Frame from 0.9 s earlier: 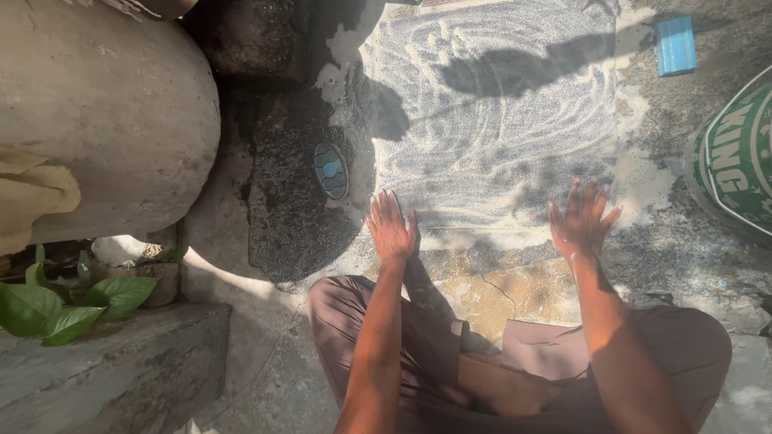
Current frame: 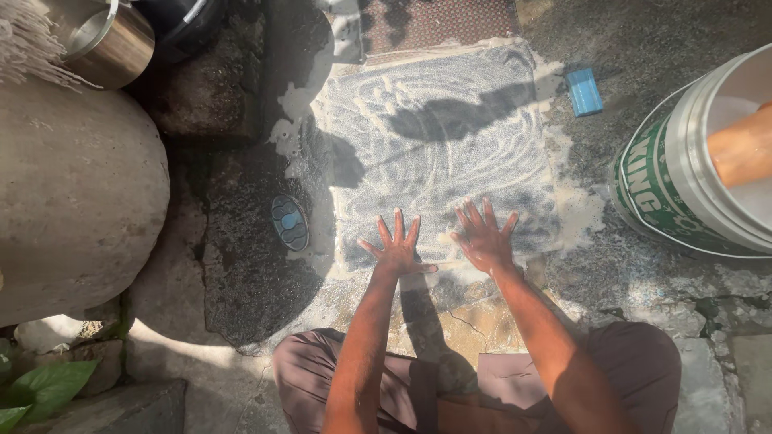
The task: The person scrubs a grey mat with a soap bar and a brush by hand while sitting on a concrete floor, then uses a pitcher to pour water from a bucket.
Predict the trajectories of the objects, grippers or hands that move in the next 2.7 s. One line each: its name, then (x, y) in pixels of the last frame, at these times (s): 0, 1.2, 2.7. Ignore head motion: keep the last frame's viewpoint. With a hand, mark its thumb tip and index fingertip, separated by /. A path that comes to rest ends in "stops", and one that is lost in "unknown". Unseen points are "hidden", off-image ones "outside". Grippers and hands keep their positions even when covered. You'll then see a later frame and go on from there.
orange plastic pitcher: (742, 149) (710, 134) (712, 65)
left hand: (436, 275)/(416, 217) (438, 262)/(424, 212) (470, 173)/(463, 171)
right hand: (453, 236)/(459, 210) (719, 126)/(743, 103) (719, 106)/(728, 95)

